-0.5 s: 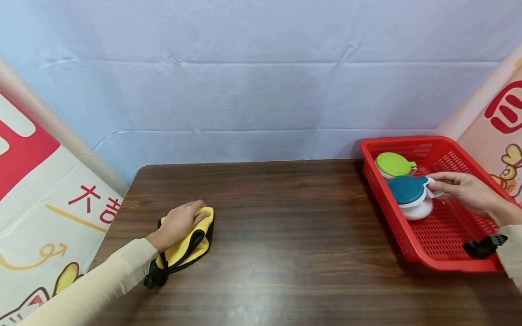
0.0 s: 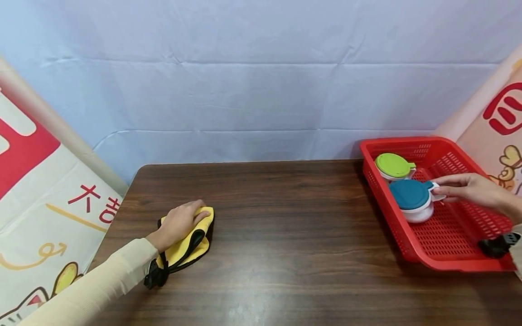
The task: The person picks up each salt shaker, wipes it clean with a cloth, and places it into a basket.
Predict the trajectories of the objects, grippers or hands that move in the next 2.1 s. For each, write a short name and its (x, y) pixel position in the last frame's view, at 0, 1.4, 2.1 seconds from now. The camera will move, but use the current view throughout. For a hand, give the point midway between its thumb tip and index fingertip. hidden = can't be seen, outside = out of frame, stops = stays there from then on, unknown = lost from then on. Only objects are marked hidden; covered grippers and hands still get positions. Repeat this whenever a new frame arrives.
right hand: (437, 187) (431, 197) (434, 192)

